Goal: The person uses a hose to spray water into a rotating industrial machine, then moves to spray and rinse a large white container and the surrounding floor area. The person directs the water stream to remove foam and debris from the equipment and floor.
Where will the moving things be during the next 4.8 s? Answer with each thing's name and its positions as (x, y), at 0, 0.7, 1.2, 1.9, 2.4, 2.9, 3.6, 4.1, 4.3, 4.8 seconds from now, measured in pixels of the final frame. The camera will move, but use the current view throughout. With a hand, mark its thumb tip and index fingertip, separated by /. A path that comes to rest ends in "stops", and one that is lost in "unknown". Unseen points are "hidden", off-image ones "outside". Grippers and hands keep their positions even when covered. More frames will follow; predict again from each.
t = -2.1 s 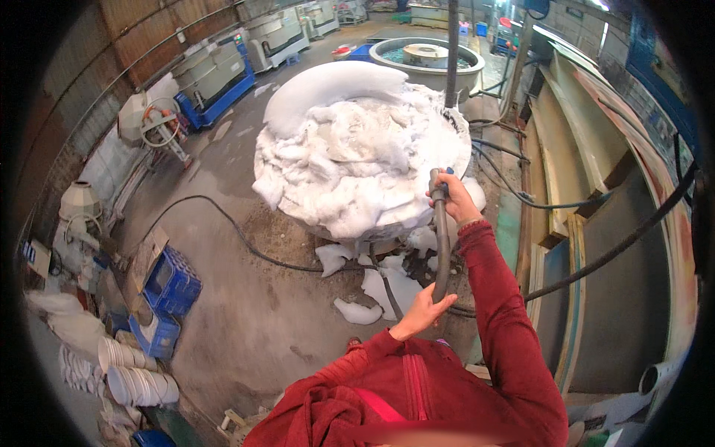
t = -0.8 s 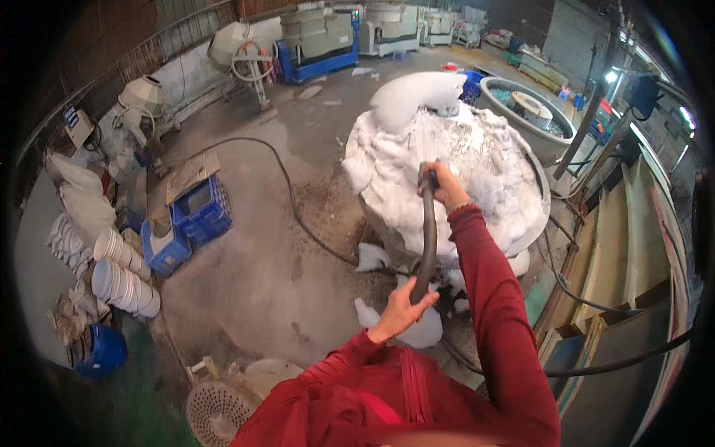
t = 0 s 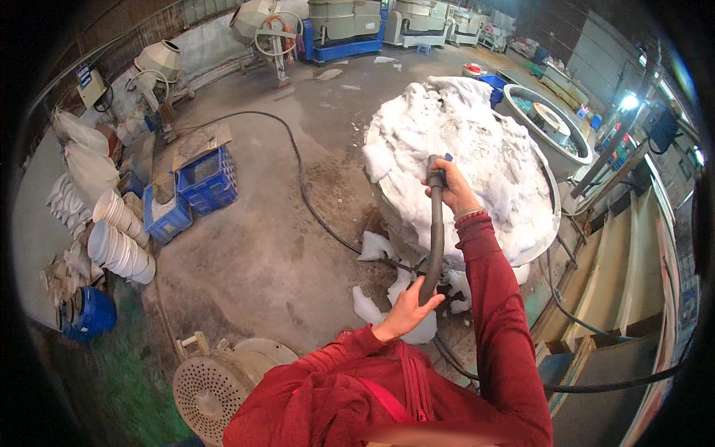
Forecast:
black water hose with blue-valve nozzle: (437, 240) (400, 271) (411, 236) (460, 224) (476, 249) (509, 264) (517, 288) (522, 305) (512, 315) (445, 344)
left hand: (441, 296)/(432, 291) (411, 321)/(406, 315) (417, 290)/(413, 282) (456, 279)/(452, 252) (472, 302)/(475, 279) (494, 318)/(499, 297) (496, 344)/(501, 326) (495, 352)/(506, 335) (488, 361)/(495, 347) (439, 392)/(442, 389)
right hand: (434, 164)/(433, 164) (388, 204)/(390, 201) (403, 163)/(401, 164) (468, 149)/(464, 151) (484, 172)/(481, 172) (528, 192)/(523, 189) (540, 227)/(536, 213) (550, 247)/(547, 235) (533, 260)/(529, 252) (451, 293)/(447, 280)

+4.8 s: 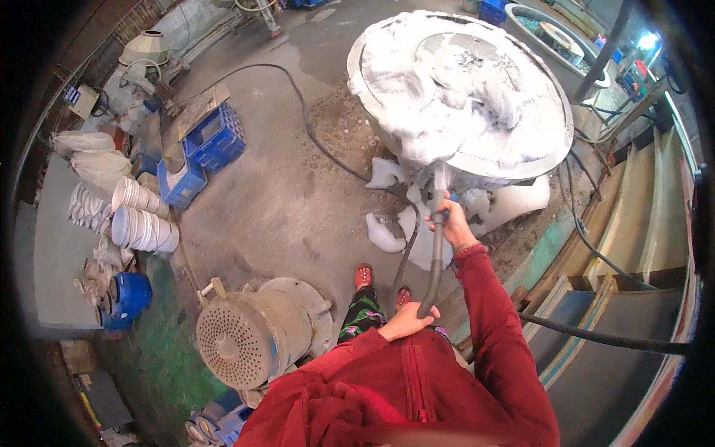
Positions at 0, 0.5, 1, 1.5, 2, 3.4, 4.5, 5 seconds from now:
black water hose with blue-valve nozzle: (437, 263) (432, 274) (442, 303) (452, 299) (486, 282) (501, 273) (385, 205) (375, 165)
left hand: (431, 319)/(435, 315) (420, 330)/(424, 323) (409, 354)/(416, 349) (428, 345)/(433, 339) (458, 332)/(462, 329) (479, 320)/(479, 318) (406, 262)/(407, 259) (376, 220)/(370, 203)
right hand: (442, 205)/(439, 192) (439, 212)/(439, 197) (465, 252)/(467, 231) (476, 251)/(474, 241) (516, 224)/(513, 214) (529, 207)/(525, 202) (366, 142)/(370, 129) (370, 97)/(373, 90)

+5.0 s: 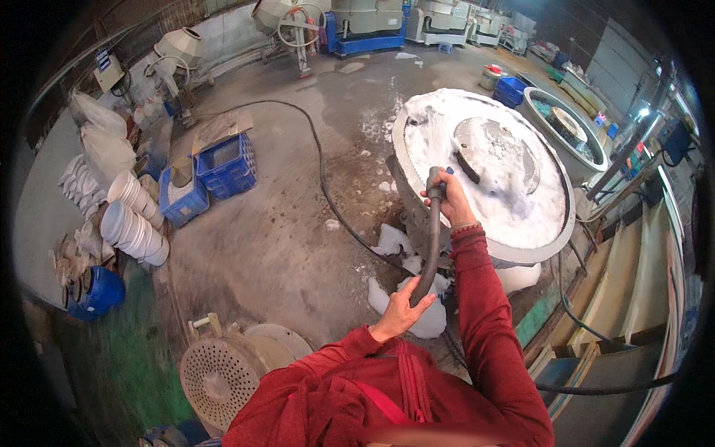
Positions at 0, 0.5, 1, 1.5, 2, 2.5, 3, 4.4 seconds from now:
black water hose with blue-valve nozzle: (433, 246) (418, 246) (444, 234) (465, 237) (487, 282) (501, 287) (529, 305) (479, 325)
left hand: (433, 296)/(425, 279) (417, 297)/(416, 279) (439, 283)/(437, 268) (455, 292)/(460, 277) (471, 331)/(474, 320) (486, 334)/(489, 325) (507, 348)/(512, 339) (472, 374)/(472, 372)
right hand: (435, 180)/(436, 174) (418, 178)/(421, 177) (451, 168)/(449, 164) (482, 173)/(479, 177) (513, 219)/(510, 212) (527, 231)/(525, 218) (558, 256)/(557, 241) (488, 276)/(484, 260)

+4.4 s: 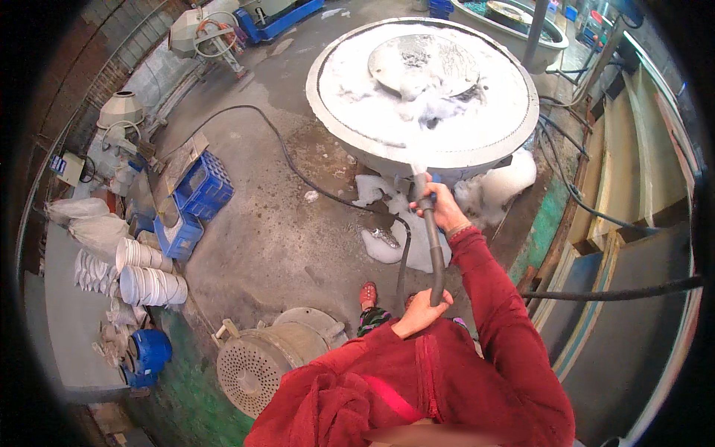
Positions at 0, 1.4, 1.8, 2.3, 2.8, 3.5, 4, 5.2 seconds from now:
black water hose with blue-valve nozzle: (436, 248) (438, 231) (407, 223) (409, 194) (426, 188) (438, 257) (368, 299) (405, 365)
left hand: (445, 305)/(446, 302) (447, 296)/(450, 290) (431, 283)/(434, 277) (423, 259)/(426, 254) (438, 255)/(440, 252) (430, 305)/(428, 304) (382, 345)/(385, 340) (394, 389)/(388, 383)
right hand: (427, 191)/(423, 175) (429, 168)/(424, 143) (383, 159)/(381, 135) (394, 126)/(394, 105) (416, 121)/(415, 101) (445, 206)/(450, 187) (356, 251)/(362, 231) (469, 427)/(466, 426)

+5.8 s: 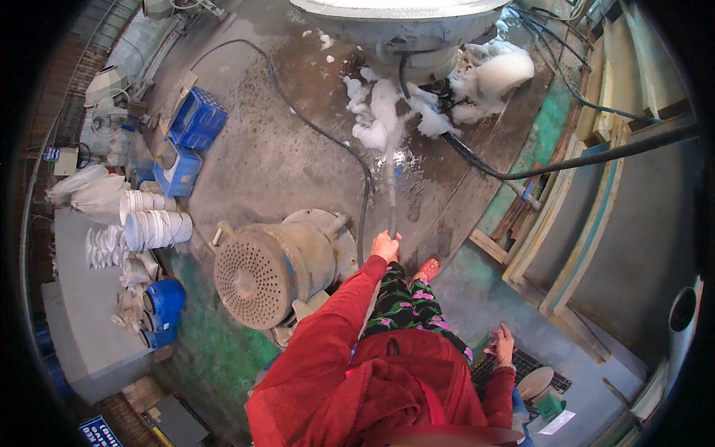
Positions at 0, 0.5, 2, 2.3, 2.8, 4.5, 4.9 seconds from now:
black water hose with blue-valve nozzle: (392, 207) (366, 222) (408, 200) (372, 173) (400, 157) (518, 87) (518, 67)
left hand: (396, 239)/(392, 235) (371, 243)/(360, 242) (405, 225)/(396, 222) (375, 203)/(377, 201) (394, 181)/(397, 185) (516, 106)/(519, 102) (524, 87)/(522, 83)
right hand: (499, 333)/(501, 324) (498, 347)/(499, 340) (496, 332)/(497, 323) (486, 297)/(486, 290) (494, 260)/(495, 252) (539, 200)/(541, 192) (570, 114)/(581, 101)

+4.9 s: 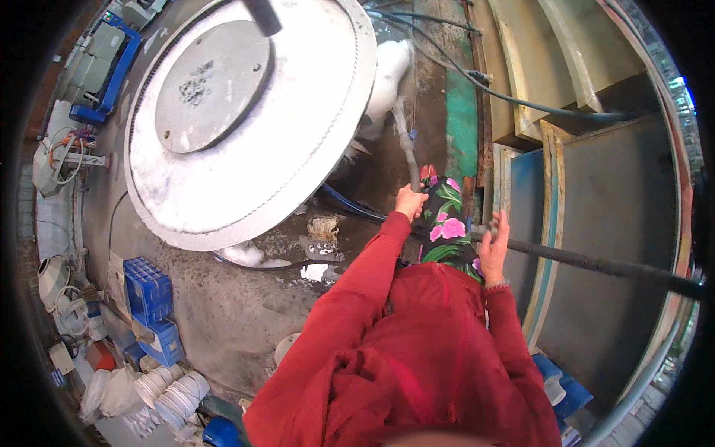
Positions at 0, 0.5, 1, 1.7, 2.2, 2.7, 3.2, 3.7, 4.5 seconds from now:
black water hose with blue-valve nozzle: (412, 165) (409, 154) (405, 85) (441, 57) (448, 20) (426, 12) (436, 19) (435, 23) (420, 24)
left hand: (427, 197)/(423, 187) (426, 180)/(419, 175) (435, 97)/(430, 98) (467, 75)/(462, 75) (470, 33)/(465, 34) (451, 22)/(446, 23) (459, 28)/(453, 31) (456, 29)/(452, 30) (441, 14)/(444, 18)
right hand: (491, 233)/(504, 211) (480, 158)/(481, 137) (510, 153)/(507, 136) (518, 146)/(513, 130) (514, 87)/(511, 75) (514, 72)/(510, 60) (423, 4)/(421, 15) (417, 15)/(416, 19) (387, 26)/(390, 32)

